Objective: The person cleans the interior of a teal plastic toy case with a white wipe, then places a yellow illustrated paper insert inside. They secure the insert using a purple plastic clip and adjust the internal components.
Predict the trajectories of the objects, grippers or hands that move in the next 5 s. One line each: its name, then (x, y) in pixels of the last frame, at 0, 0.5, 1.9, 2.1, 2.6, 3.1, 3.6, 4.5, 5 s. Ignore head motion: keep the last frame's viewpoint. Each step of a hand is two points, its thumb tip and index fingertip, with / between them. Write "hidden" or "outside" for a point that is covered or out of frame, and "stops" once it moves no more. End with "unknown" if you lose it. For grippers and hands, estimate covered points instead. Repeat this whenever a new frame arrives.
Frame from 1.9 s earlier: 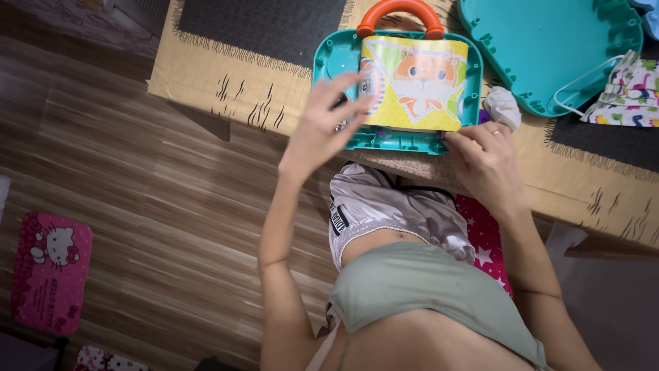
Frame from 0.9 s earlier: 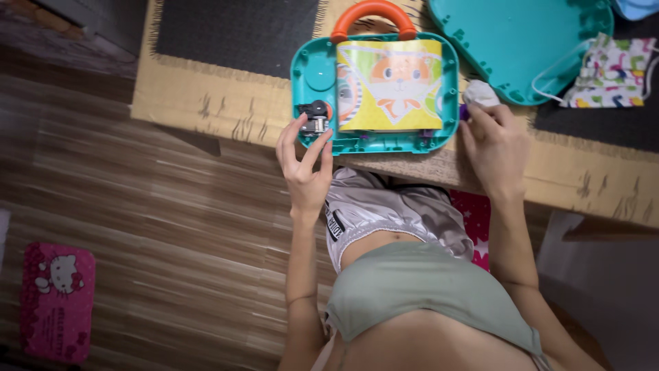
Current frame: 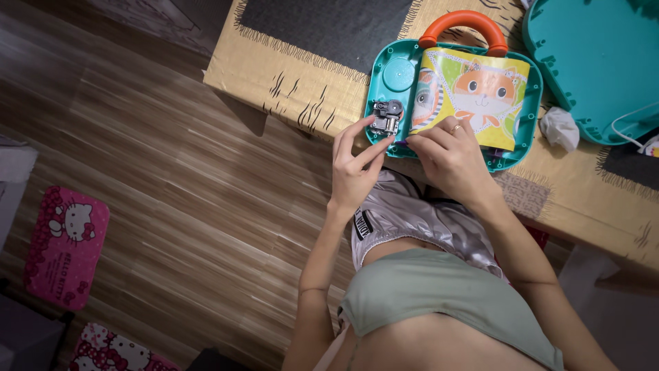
left hand: (382, 152)/(393, 138) (382, 151)/(400, 133) (394, 162)/(387, 137) (394, 163)/(391, 139) (394, 163)/(393, 139) (394, 164)/(393, 139) (404, 166)/(400, 139) (409, 155)/(407, 146) (414, 151)/(409, 143)
right hand: (419, 150)/(412, 142) (416, 152)/(412, 136) (473, 175)/(485, 170) (474, 175)/(483, 172) (473, 175)/(482, 171) (474, 175)/(483, 172) (474, 174)/(483, 170) (438, 144)/(440, 136) (433, 148)/(443, 139)

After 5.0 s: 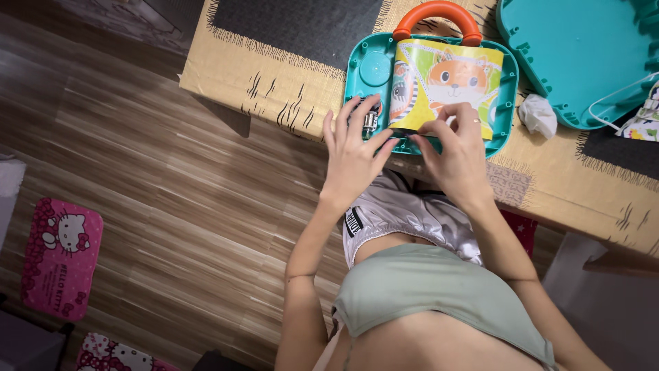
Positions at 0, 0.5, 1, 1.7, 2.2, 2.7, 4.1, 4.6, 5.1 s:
yellow illustrated paper loop: (445, 88) (445, 88) (441, 88) (447, 83) (439, 65) (440, 53) (438, 81) (438, 88) (436, 87)
purple roller with green gear: hidden hidden hidden (414, 131) (425, 114) (466, 90) (395, 132) stops
purple ribbed roller: (466, 139) (466, 139) (466, 139) (466, 139) (466, 139) (466, 139) (452, 140) hidden hidden
left hand: (395, 144)/(390, 136) (395, 138)/(391, 131) (386, 134)/(397, 114) (403, 128)/(412, 98) (403, 92)/(404, 71) (407, 81)/(407, 64) (403, 114)/(417, 84) (414, 119)/(426, 87) (425, 139)/(443, 86)
right hand: (414, 140)/(423, 130) (412, 142)/(419, 132) (413, 133)/(416, 126) (420, 138)/(422, 132) (435, 114)/(443, 108) (470, 89)/(480, 82) (460, 136)/(473, 126) (451, 159)/(434, 141) (461, 155)/(466, 139)

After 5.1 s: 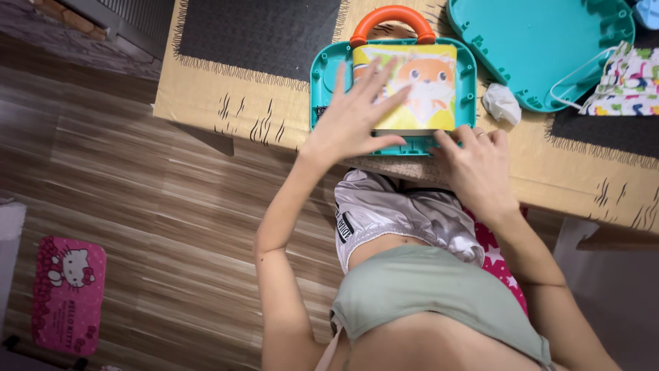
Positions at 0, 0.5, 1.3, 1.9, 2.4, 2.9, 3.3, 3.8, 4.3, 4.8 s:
left hand: (399, 139)/(410, 87) (426, 126)/(440, 101) (417, 124)/(448, 94) (441, 114)/(456, 78) (430, 119)/(450, 80) (364, 107)/(374, 73) (352, 162)/(332, 137) (355, 159)/(344, 141) (353, 160)/(333, 141) (349, 157)/(336, 136)
right hand: (436, 152)/(439, 136) (461, 149)/(445, 135) (442, 140)/(447, 135) (447, 140)/(451, 131) (460, 143)/(465, 135) (469, 133)/(476, 117) (453, 146)/(474, 120) (449, 154)/(470, 127) (451, 154)/(472, 132) (450, 153)/(475, 138)

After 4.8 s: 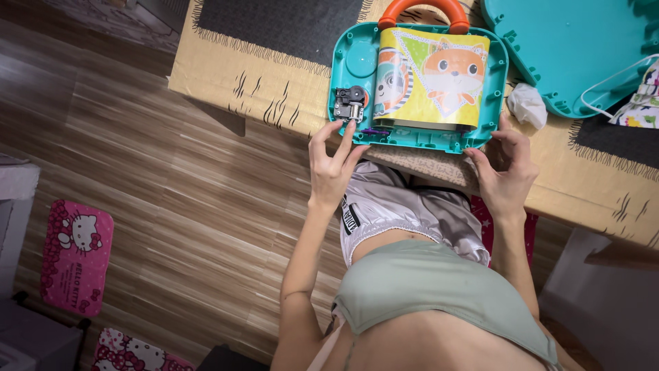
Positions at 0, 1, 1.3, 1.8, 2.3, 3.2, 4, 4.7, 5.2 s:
teal toy case with orange handle: (418, 89) (415, 88) (421, 83) (431, 79) (430, 80) (435, 81) (416, 98) stops
yellow illustrated paper loop: (431, 77) (431, 77) (434, 72) (447, 70) (446, 71) (451, 72) (429, 89) stops
purple roller with green gear: (383, 123) (383, 123) (385, 125) (391, 131) (391, 128) (395, 129) (382, 134) hidden hidden
purple ribbed roller: (463, 129) (463, 129) (471, 125) (485, 132) (483, 132) hidden (463, 137) hidden hidden
left hand: (364, 146)/(353, 123) (332, 108)/(320, 90) (333, 102)/(332, 85) (333, 110)/(328, 85) (361, 131)/(326, 84) (373, 133)/(332, 86) (351, 126)/(324, 98) (403, 111)/(411, 77) (406, 112)/(416, 75)
right hand: (469, 148)/(498, 133) (488, 123)/(507, 107) (496, 114)/(507, 96) (510, 117)/(522, 97) (508, 118)/(520, 101) (510, 118)/(523, 100) (492, 125)/(505, 106) (471, 151)/(452, 140) (452, 149)/(469, 134)

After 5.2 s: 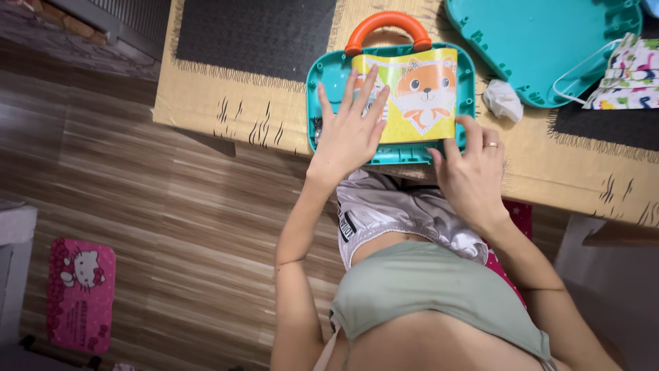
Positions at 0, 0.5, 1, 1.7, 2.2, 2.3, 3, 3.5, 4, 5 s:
left hand: (385, 122)/(390, 87) (417, 125)/(430, 86) (419, 126)/(428, 87) (401, 116)/(404, 74) (392, 109)/(390, 64) (382, 109)/(376, 65) (381, 116)/(383, 84) (419, 152)/(417, 143) (430, 176)/(419, 143) (448, 174)/(432, 133)
right hand: (432, 154)/(447, 139) (447, 149)/(455, 134) (457, 78)/(448, 64) (441, 108)/(444, 84) (455, 110)/(455, 87) (453, 119)/(453, 101) (469, 149)/(458, 130) (463, 141)/(462, 124) (434, 149)/(441, 116) (448, 119)/(454, 94)

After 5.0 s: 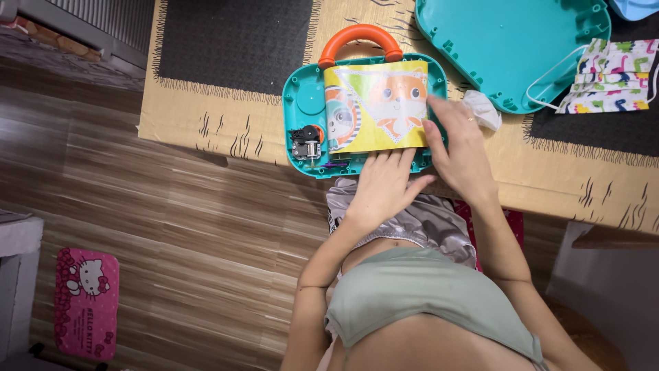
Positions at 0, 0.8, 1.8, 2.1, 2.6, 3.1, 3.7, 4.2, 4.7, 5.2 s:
teal toy case with orange handle: (366, 116) (368, 114) (371, 116) (373, 114) (373, 115) (373, 113) (373, 113) (374, 71) (361, 113) (367, 112)
yellow illustrated paper loop: (377, 106) (383, 102) (383, 102) (383, 102) (383, 102) (383, 102) (383, 102) (383, 52) (370, 103) (379, 98)
small purple plastic clip: (335, 165) (335, 165) (335, 165) (335, 165) (335, 165) (335, 165) (335, 165) (333, 136) (333, 164) (342, 162)
purple roller with green gear: hidden hidden (343, 154) (343, 154) (343, 154) (343, 154) (343, 154) (340, 120) (339, 152) (347, 153)
purple ribbed roller: hidden hidden hidden hidden hidden hidden hidden (435, 108) (425, 122) (416, 136)
left hand: (432, 179)/(414, 138) (329, 179)/(318, 161) (333, 176)/(311, 161) (332, 175)/(311, 160) (332, 176)/(312, 160) (331, 175)/(313, 159) (291, 132)/(289, 123) (281, 118)/(281, 91) (287, 146)/(284, 124) (298, 145)/(285, 130)
right hand: (427, 124)/(431, 98) (443, 130)/(452, 106) (423, 168)/(451, 127) (424, 167)/(451, 132) (425, 166)/(450, 138) (424, 165)/(450, 138) (446, 130)/(454, 115) (461, 87)/(473, 61) (409, 142)/(412, 104) (428, 126)/(436, 105)

